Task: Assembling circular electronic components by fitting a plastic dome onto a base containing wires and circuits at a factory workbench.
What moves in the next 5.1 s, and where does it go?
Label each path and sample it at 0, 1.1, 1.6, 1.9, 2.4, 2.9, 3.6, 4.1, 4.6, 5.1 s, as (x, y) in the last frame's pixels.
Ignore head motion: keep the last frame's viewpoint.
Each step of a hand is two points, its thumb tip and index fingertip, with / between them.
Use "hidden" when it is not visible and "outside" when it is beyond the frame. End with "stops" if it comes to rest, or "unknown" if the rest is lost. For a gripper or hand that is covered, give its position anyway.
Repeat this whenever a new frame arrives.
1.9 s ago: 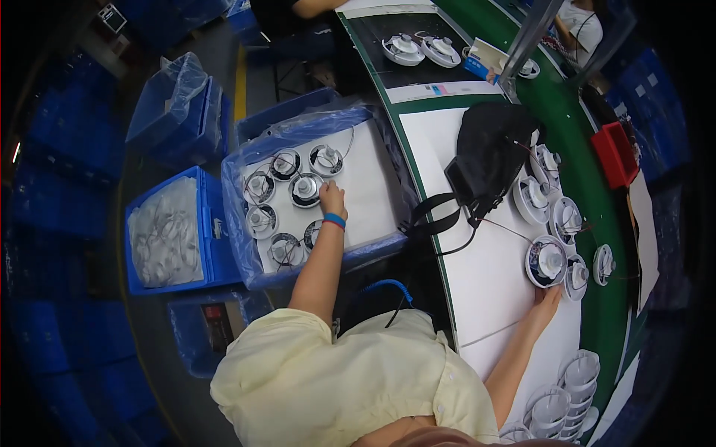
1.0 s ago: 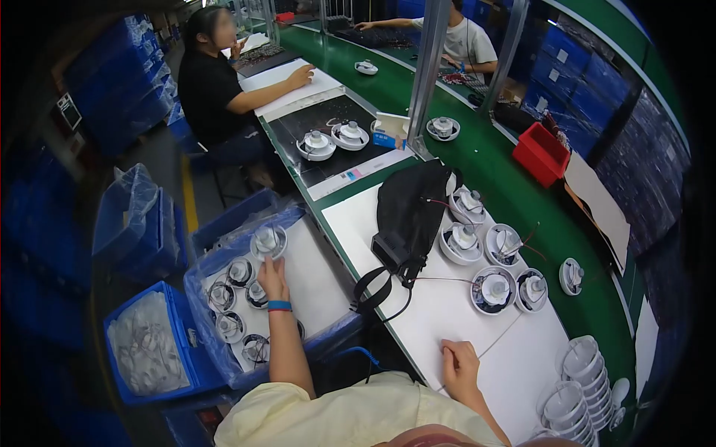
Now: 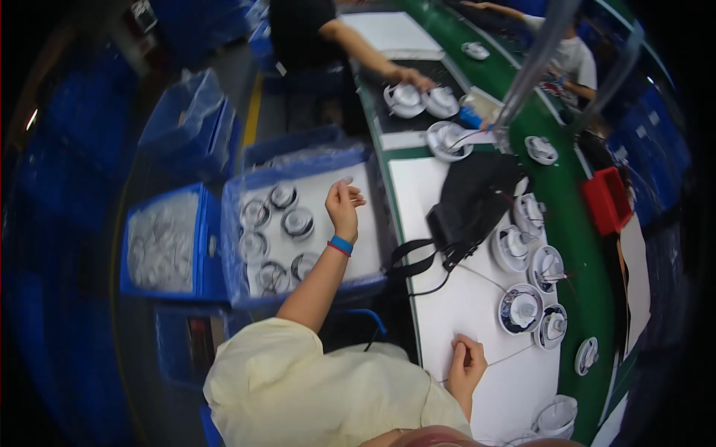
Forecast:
white round base with wires: (298, 222) (299, 223) (381, 142) (416, 141) (415, 134) stops
white round base with wires: (283, 197) (283, 197) (283, 197) (283, 197) (283, 197) (287, 196) (421, 172) (426, 173) stops
white round base with wires: (256, 213) (256, 213) (256, 213) (256, 213) (256, 213) (256, 213) (256, 213) (248, 212) (274, 196) (365, 240)
left hand: (349, 182)/(354, 179) (296, 235)/(295, 235) (368, 158)/(370, 153) (404, 151)/(404, 147) (333, 169)/(327, 159) (293, 197)/(296, 200) (419, 185)/(404, 168) (264, 217)/(268, 219) (286, 211)/(291, 214) (337, 246)/(339, 249)
right hand: (459, 347)/(456, 341) (465, 346)/(462, 340) (458, 345)/(456, 340) (458, 347)/(455, 342) (466, 348)/(464, 341) (469, 345)/(465, 339) (462, 344)/(457, 338) (460, 339)/(457, 331) (421, 308)/(417, 300) (408, 237)/(392, 235)

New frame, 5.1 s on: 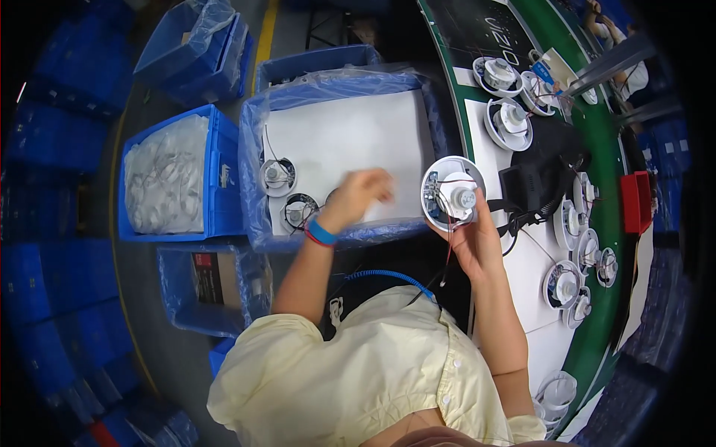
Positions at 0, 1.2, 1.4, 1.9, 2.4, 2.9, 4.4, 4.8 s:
white round base with wires: (452, 192) (536, 247) stops
white round base with wires: (276, 175) (276, 175) (276, 175) (276, 175) (276, 175) (276, 175) (526, 365) (521, 378)
white round base with wires: (300, 211) (300, 211) (300, 211) (295, 217) (380, 199) (465, 253) (562, 338) (569, 350)
white round base with wires: hidden (529, 329) (539, 340) (547, 332) stops
left hand: (390, 184)/(388, 186) (506, 328)/(526, 295) (499, 273)/(505, 266) (312, 216)/(306, 198) (375, 177)/(363, 186) (297, 197)/(302, 195) (525, 345)/(541, 327) (518, 373)/(540, 355)
right hand: (483, 191)/(459, 182) (534, 337)/(533, 312) (546, 348)/(548, 337) (572, 347)/(573, 340) (515, 285)/(522, 250) (500, 237)/(483, 226) (562, 349)/(559, 343) (520, 401)/(524, 378)

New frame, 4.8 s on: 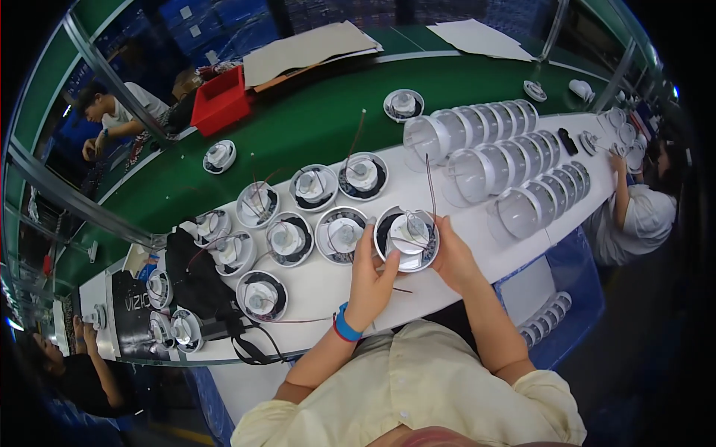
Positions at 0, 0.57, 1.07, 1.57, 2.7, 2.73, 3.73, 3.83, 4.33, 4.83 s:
white plastic dome: (516, 213) (516, 213) (516, 213) (516, 213) (516, 213) (515, 207) (473, 226) (471, 227) (466, 267) (461, 274)
left hand: (396, 255)/(374, 225) (381, 228)/(376, 219) (394, 258)/(395, 248) (393, 269)/(390, 254) (441, 251)/(454, 237) (441, 251)/(450, 238) (442, 260)/(455, 253) (443, 259)/(452, 252) (447, 250)/(443, 244) (432, 263)/(419, 254)
right hand: (442, 212)/(415, 215) (437, 224)/(425, 226) (432, 233)/(421, 237) (421, 287)/(417, 269) (489, 251)/(485, 234) (510, 232)/(508, 210) (478, 249)/(477, 197) (479, 250)/(479, 199) (489, 283)/(458, 231) (479, 294)/(458, 238)

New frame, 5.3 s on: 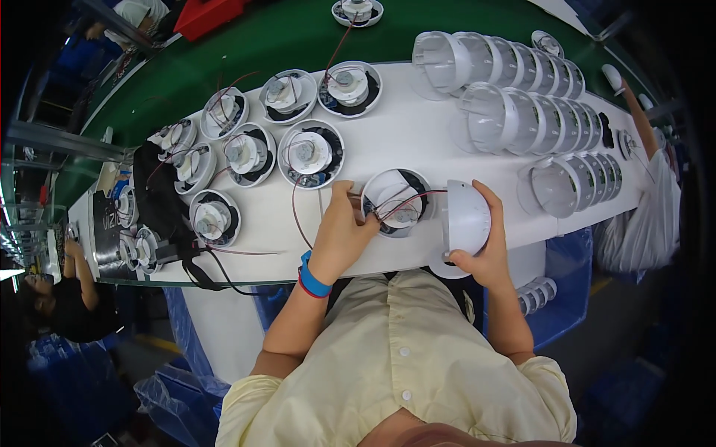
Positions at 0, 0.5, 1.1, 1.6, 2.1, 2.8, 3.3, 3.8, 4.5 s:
white round base with wires: (396, 201) (406, 198) (391, 207) (394, 188) (362, 77) (330, 25) stops
white round base with wires: (349, 88) (349, 88) (349, 88) (349, 88) (349, 88) (349, 88) (365, 102) (361, 190) (355, 188)
white round base with wires: (311, 154) (311, 154) (311, 154) (311, 154) (311, 154) (311, 154) (292, 153) (281, 161) (281, 161)
white plastic dome: (464, 220) (458, 234) (414, 214) (412, 183) (378, 71) (330, 28) stops
white plastic dome: (486, 117) (486, 117) (486, 117) (486, 117) (486, 117) (486, 117) (486, 117) (486, 117) (454, 164)
left hand: (375, 214)/(355, 186) (401, 227)/(389, 190) (390, 223)/(395, 171) (365, 156)/(407, 163) (364, 163)/(397, 164) (396, 189)/(401, 177) (337, 171)/(340, 156) (358, 186)/(338, 142) (394, 193)/(392, 194)
right hand: (448, 256)/(476, 183) (428, 261)/(488, 201) (398, 251)/(447, 187) (412, 195)/(421, 145) (343, 62)/(351, 33) (302, 41)/(314, 6) (387, 116)/(395, 89) (446, 156)/(448, 112) (462, 195)/(468, 127)

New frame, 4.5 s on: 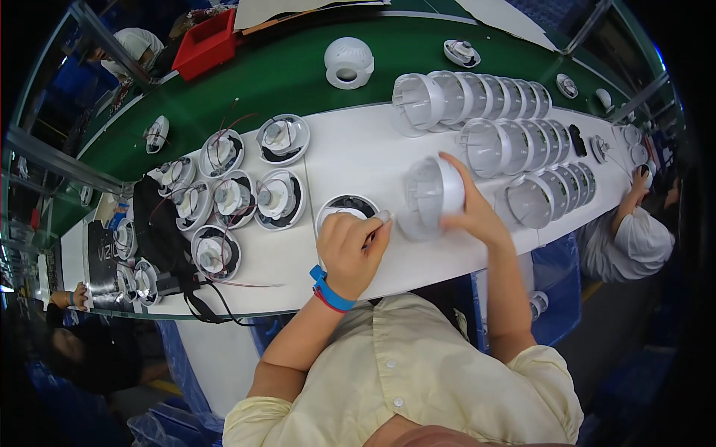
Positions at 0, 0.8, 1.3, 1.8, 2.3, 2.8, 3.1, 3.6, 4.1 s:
white round base with wires: (348, 220) (348, 220) (348, 220) (373, 232) (375, 231) (378, 216) (382, 214) (360, 233) (355, 230)
white plastic dome: (434, 193) (418, 245) (430, 233) (429, 233) (424, 236) (408, 237) (399, 223) (375, 237) (370, 224)
left hand: (382, 223)/(380, 224) (390, 229)/(389, 223) (344, 239)/(327, 224) (355, 255)/(344, 212) (363, 250)/(360, 211) (385, 243)/(363, 206) (395, 256)/(372, 205) (329, 211)/(366, 190) (325, 192)/(367, 194)
right hand: (443, 221)/(444, 159) (441, 260)/(403, 205) (431, 261)/(421, 198) (417, 266)/(432, 198) (415, 272)/(433, 202) (392, 266)/(446, 210) (383, 258)/(429, 194) (366, 277)/(402, 210) (379, 232)/(380, 178)

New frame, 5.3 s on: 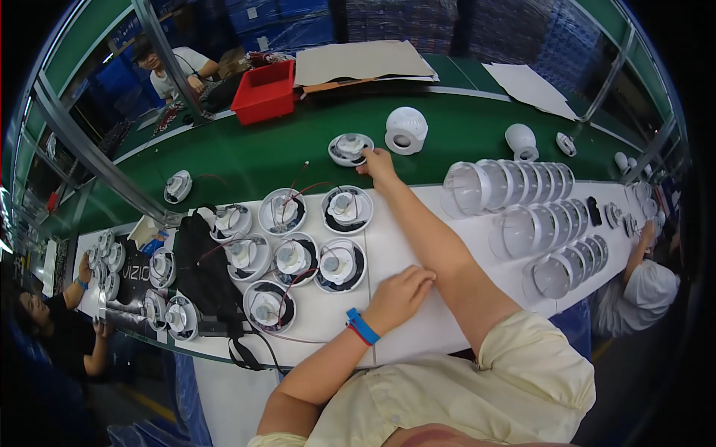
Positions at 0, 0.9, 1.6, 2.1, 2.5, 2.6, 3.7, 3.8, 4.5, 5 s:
white round base with wires: (350, 148) (422, 277) (418, 272) (418, 272) (418, 272) (418, 272) (424, 286) (426, 283) (431, 290) (413, 261)
white plastic dome: (467, 188) (467, 194) (460, 245) (461, 297) (462, 301) (463, 302) (475, 288) (472, 291) (438, 288) (425, 256)
left hand: (430, 287)/(432, 280) (435, 275)/(445, 260) (434, 274)/(433, 271) (443, 280)/(441, 279) (443, 283)/(442, 282) (443, 284)/(443, 283) (403, 298)/(398, 278) (411, 300)/(405, 275) (426, 288)/(426, 256) (384, 235)/(422, 237)
right hand: (361, 153)/(364, 154) (481, 204)/(471, 174) (474, 250)/(456, 215) (478, 314)/(452, 261) (479, 316)/(453, 264) (479, 317)/(454, 264) (468, 319)/(476, 256) (468, 320)/(477, 257) (438, 309)/(464, 262) (432, 248)/(423, 221)

